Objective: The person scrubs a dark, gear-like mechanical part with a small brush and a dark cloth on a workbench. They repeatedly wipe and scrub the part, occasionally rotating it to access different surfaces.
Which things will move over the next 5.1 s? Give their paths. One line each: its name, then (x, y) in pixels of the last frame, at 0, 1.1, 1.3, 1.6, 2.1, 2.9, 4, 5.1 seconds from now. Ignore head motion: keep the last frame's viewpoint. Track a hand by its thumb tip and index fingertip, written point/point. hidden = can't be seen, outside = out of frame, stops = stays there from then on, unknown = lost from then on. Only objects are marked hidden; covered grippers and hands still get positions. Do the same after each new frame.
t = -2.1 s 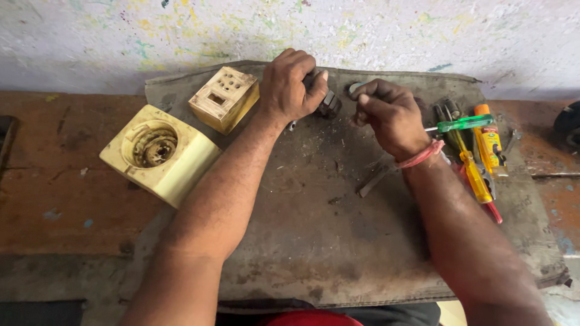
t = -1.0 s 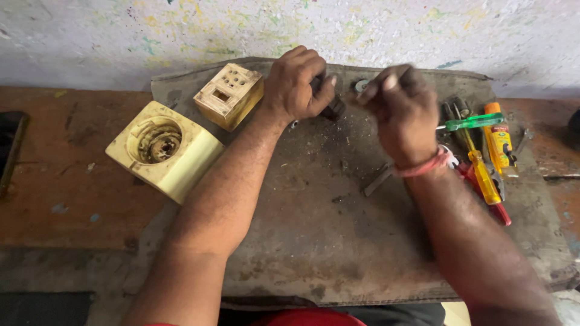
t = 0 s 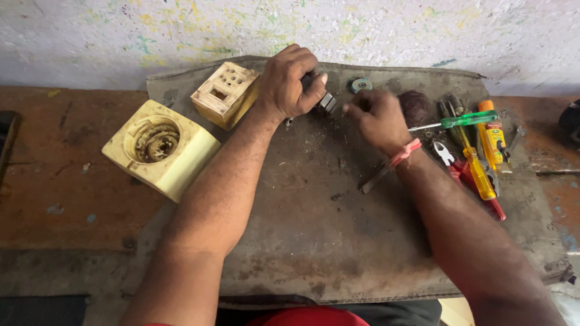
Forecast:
left hand: (325, 79)/(309, 83) (316, 62)/(304, 72) (317, 65)/(305, 74) (316, 66)/(305, 74) (319, 70)/(307, 75) (317, 64)/(304, 73) (322, 75)/(311, 79) (325, 83)/(310, 85)
right hand: (348, 105)/(353, 107) (471, 83)/(476, 77) (463, 75)/(477, 57) (333, 124)/(349, 79) (352, 99)/(352, 105) (438, 86)/(430, 100) (356, 90)/(352, 101) (426, 58)/(416, 68)

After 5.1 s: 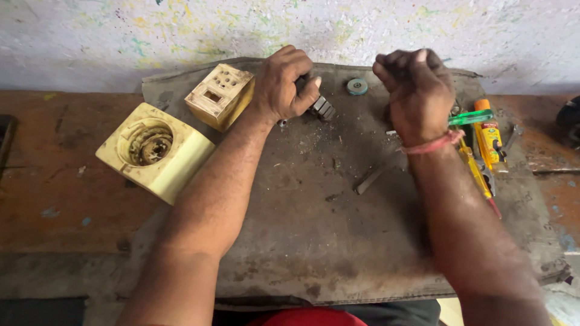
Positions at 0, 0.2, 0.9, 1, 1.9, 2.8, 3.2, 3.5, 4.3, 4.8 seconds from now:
dark gear-like motor stator: (313, 101) (312, 97) (292, 100) (292, 104) (283, 91) stops
dark reddish-brown ball of wire: (407, 108) (407, 108) (407, 108) (407, 108) (357, 79) (399, 116) (379, 76) (387, 19) (412, 111) (414, 76)
left hand: (319, 82)/(305, 84) (314, 75)/(302, 80) (285, 83)/(287, 77) (287, 83)/(288, 77) (381, 100)/(372, 76) (392, 129)/(400, 85) (380, 100)/(390, 50) (391, 57)/(384, 8) (407, 119)/(422, 80) (406, 91)/(413, 56)
right hand: (419, 57)/(410, 67) (370, 131)/(365, 147) (440, 78)/(435, 75) (422, 85)/(441, 65) (411, 118)/(478, 34) (416, 88)/(409, 95) (417, 94)/(406, 105) (410, 92)/(399, 104) (430, 87)/(423, 97) (420, 97)/(417, 108)

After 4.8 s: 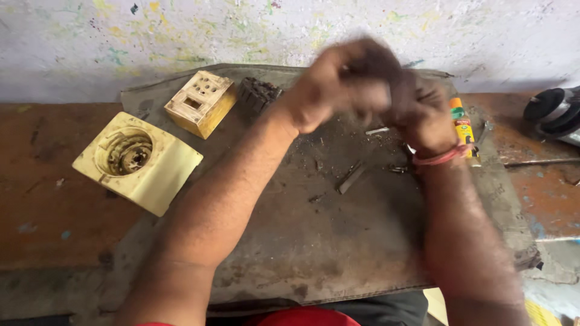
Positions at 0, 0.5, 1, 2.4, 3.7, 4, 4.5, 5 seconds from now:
dark reddish-brown ball of wire: (381, 80) (350, 30) (334, 35) (370, 60) (363, 70) (370, 67) (384, 92) (364, 86)
left hand: (376, 94)/(382, 60) (362, 64)/(357, 29) (360, 61)/(347, 22) (364, 76)/(371, 48) (372, 83)/(359, 51) (371, 91)/(378, 59) (410, 126)/(387, 54) (387, 92)/(364, 56)
right hand: (392, 98)/(390, 109) (380, 99)/(371, 110) (361, 110)/(355, 119) (387, 87)/(382, 96) (370, 94)/(362, 96) (406, 82)/(373, 71) (365, 96)/(380, 70) (384, 119)/(375, 63)

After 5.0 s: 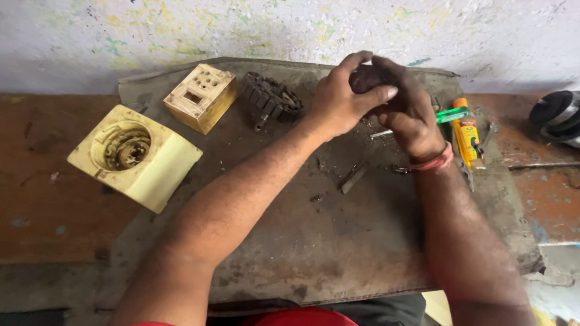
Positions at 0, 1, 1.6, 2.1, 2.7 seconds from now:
dark gear-like motor stator: (272, 98) (272, 98) (272, 98) (272, 98) (279, 108)
dark reddish-brown ball of wire: (369, 84) (378, 92) (364, 88) (371, 110) (382, 101)
left hand: (393, 91)/(370, 54) (404, 119)/(362, 48) (391, 93)/(372, 87) (380, 80)/(372, 65) (292, 90)/(284, 80)
right hand: (390, 120)/(382, 61) (360, 106)/(381, 77) (357, 139)/(402, 48) (343, 117)/(362, 89) (360, 110)/(376, 93)

